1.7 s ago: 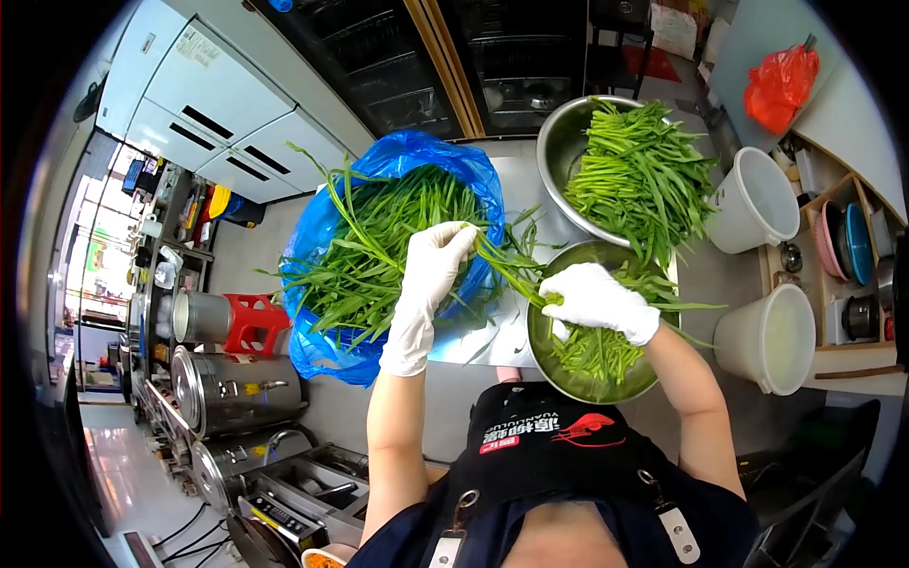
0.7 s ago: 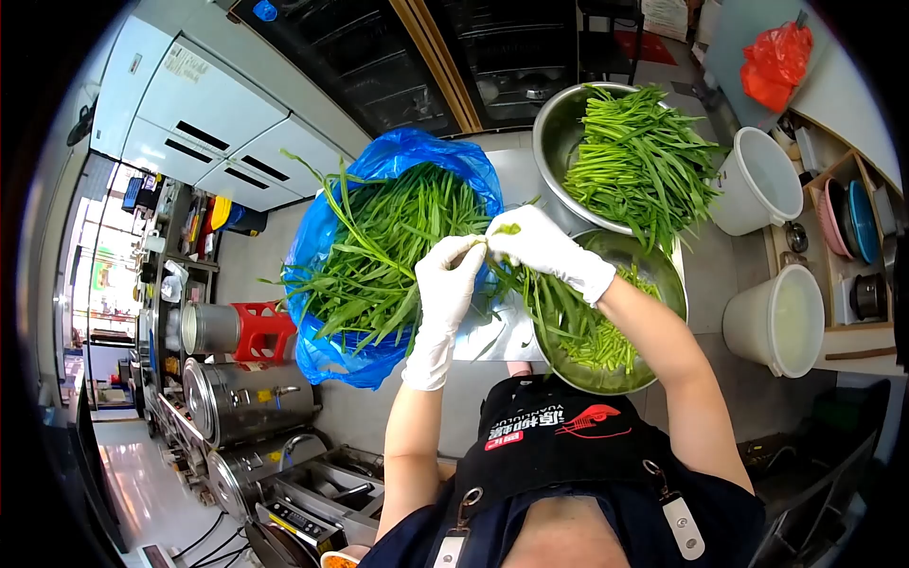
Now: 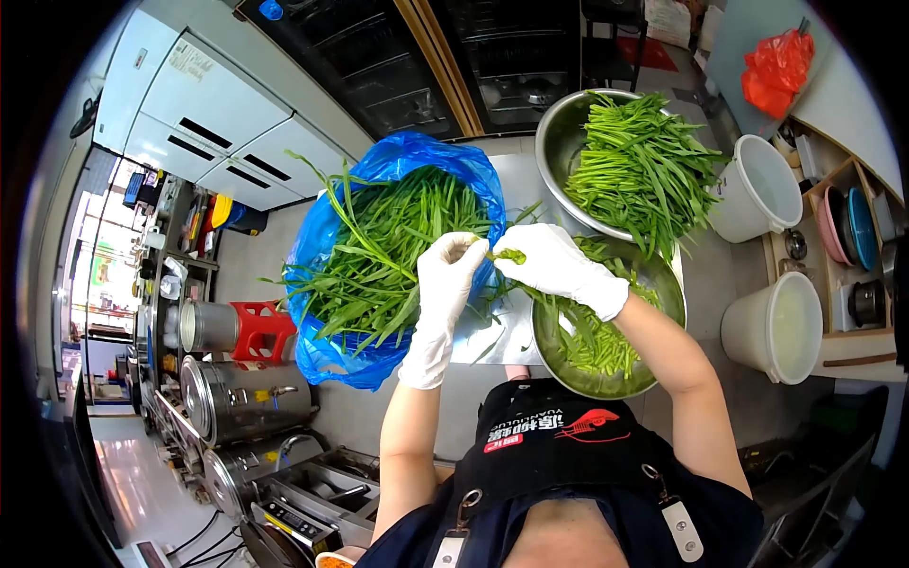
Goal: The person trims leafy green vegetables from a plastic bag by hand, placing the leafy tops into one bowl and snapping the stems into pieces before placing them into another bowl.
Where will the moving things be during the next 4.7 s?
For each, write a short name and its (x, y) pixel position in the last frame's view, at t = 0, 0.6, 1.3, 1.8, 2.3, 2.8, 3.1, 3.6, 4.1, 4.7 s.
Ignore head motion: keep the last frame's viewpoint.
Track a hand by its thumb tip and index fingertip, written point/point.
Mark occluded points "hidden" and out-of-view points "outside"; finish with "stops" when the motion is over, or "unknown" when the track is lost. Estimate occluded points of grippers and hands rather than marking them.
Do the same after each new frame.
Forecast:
bunch of leafy green tops: (571, 295) (571, 275) (668, 293) (642, 279) (632, 284) (621, 270) (602, 267) (628, 284) (662, 201) (644, 194)
few leafy green stalks: (500, 284) (501, 295) (505, 302) (493, 290) (497, 275) (519, 274) (556, 251) hidden hidden hidden
left hand: (485, 245)/(480, 243) (462, 259)/(470, 254) (446, 292)/(454, 283) (416, 291)/(431, 272) (442, 288)/(447, 272) (489, 290)/(489, 286) (498, 287)/(501, 304) (535, 264)/(544, 262) (587, 322)/(588, 331) (597, 347)/(598, 330)
right hand: (499, 265)/(504, 255) (545, 219)/(543, 231) (657, 231)/(653, 235) (568, 291)/(564, 283) (554, 281)/(549, 272) (540, 265)/(535, 253) (520, 295)/(521, 290) (631, 214)/(623, 217) (591, 176)/(593, 172) (583, 205)/(566, 156)

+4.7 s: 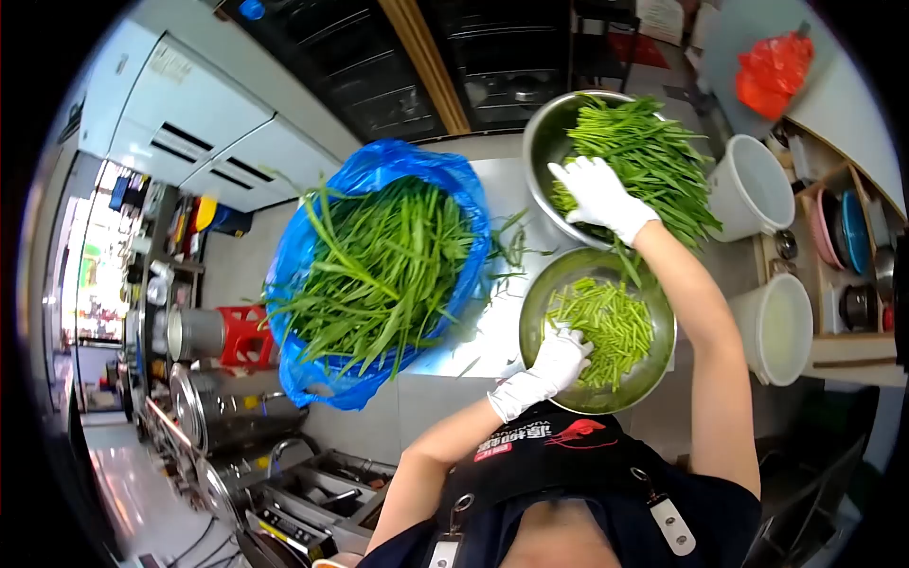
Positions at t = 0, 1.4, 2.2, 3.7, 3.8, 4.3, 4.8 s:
long pale green leafy stalk: (335, 248) (357, 225) (388, 279) (394, 269) (391, 270) (462, 224) (502, 267)
left hand: (585, 361)/(586, 344) (372, 295)/(382, 292) (420, 333)/(433, 327) (456, 330)/(461, 319) (454, 328)/(458, 319) (467, 333)/(471, 324) (461, 343)/(461, 332)
right hand: (572, 216)/(555, 165) (537, 276)/(531, 252) (436, 346)/(441, 351) (481, 317)/(478, 319) (497, 299)/(496, 299) (545, 256)/(544, 252) (522, 263)/(504, 250)

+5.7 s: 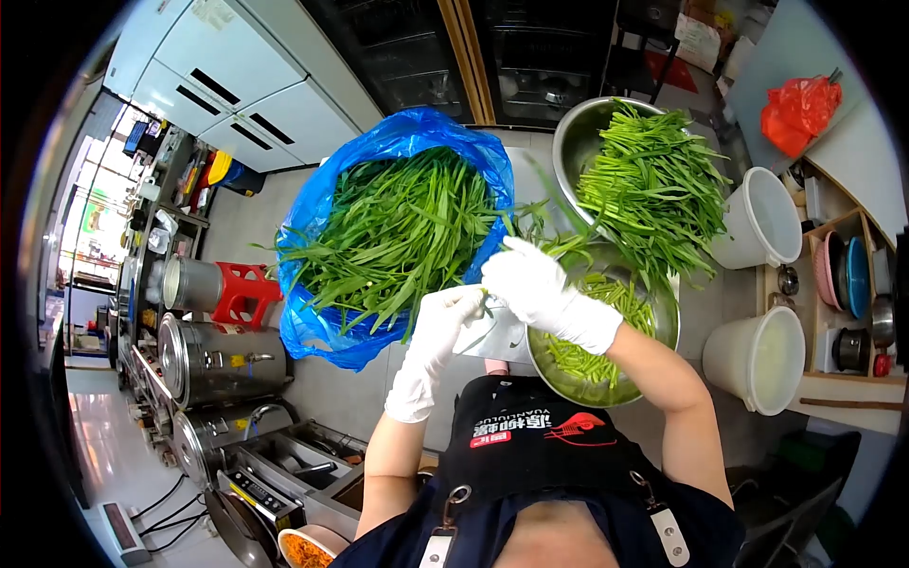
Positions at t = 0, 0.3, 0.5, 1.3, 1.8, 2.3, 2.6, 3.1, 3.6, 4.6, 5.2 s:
long pale green leafy stalk: (534, 248) (551, 273) (587, 284) (605, 285) (514, 249) (528, 249) (501, 266) (530, 261) hidden hidden hidden
thick green leafy stalk: hidden hidden hidden (419, 222) (431, 211) (448, 168) (432, 238) (448, 250) (447, 250) (513, 237) (658, 256)
left hand: (479, 297)/(487, 299) (496, 311)/(501, 314) (533, 315)/(536, 310) (404, 229)/(389, 222) (417, 259)/(402, 245) (348, 218)/(340, 197) (350, 221)/(372, 185) (356, 255)/(372, 234) (374, 252)/(383, 234) (459, 274)/(462, 293) (506, 255)/(497, 250)
right hand: (497, 291)/(490, 283) (510, 306)/(508, 297) (601, 249)/(590, 249) (580, 266)/(575, 265) (455, 191)/(459, 199) (447, 178)/(448, 183) (443, 250)/(445, 240) (480, 237)/(482, 233) (470, 255)/(472, 251) (465, 288)/(465, 279) (662, 231)/(654, 230)

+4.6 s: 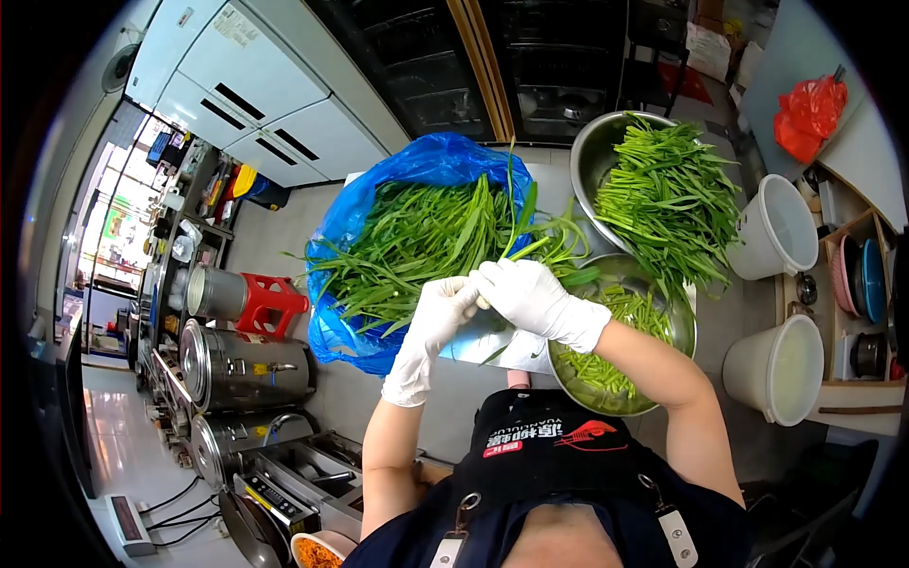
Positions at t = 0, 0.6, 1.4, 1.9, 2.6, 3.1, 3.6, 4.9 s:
thick green leafy stalk: (531, 248) (670, 264) (571, 272) (542, 255) (533, 261) (544, 253) (544, 251) (613, 247)
handful of long leafy stalks: (476, 220) (476, 220) (494, 215) (465, 240) (476, 249) (479, 250) (481, 246) (434, 198)
left hand: (480, 284)/(483, 302) (526, 266)/(517, 262) (479, 260)/(476, 256) (445, 189)/(453, 165) (474, 172)/(471, 174) (480, 179)/(479, 181) (474, 193)/(477, 175) (333, 236)/(329, 231)
right hand: (486, 297)/(486, 288) (673, 239)/(665, 239) (536, 200)/(532, 204) (477, 204)/(473, 205) (481, 184)/(488, 178) (489, 184)/(492, 188) (495, 179)/(492, 186) (583, 193)/(571, 194)

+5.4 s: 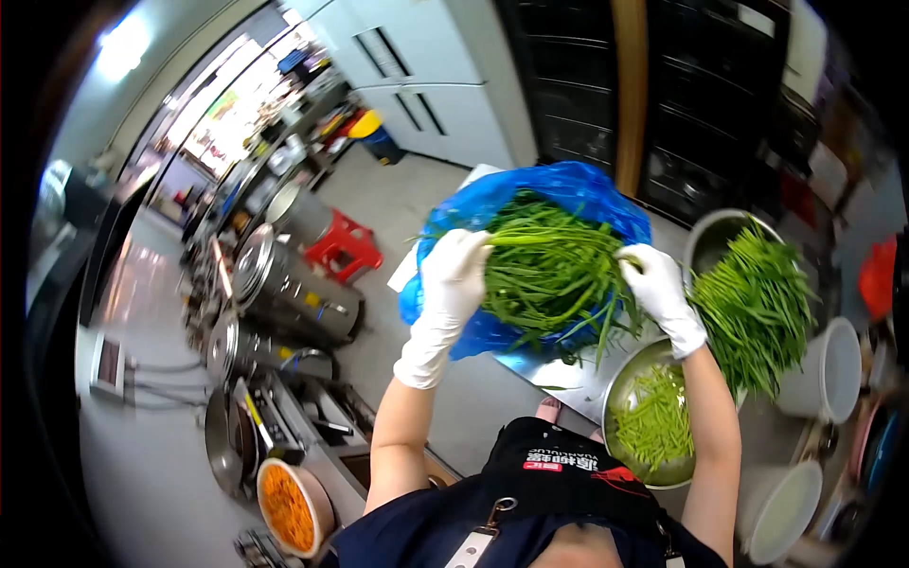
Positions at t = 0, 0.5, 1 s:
handful of long leafy stalks: (557, 239) (531, 237) (542, 239)
left hand: (487, 246)/(488, 236) (455, 249)/(451, 237) (451, 250)/(450, 243)
right hand: (625, 262)/(619, 256) (595, 265)/(594, 259) (596, 263)/(591, 258)

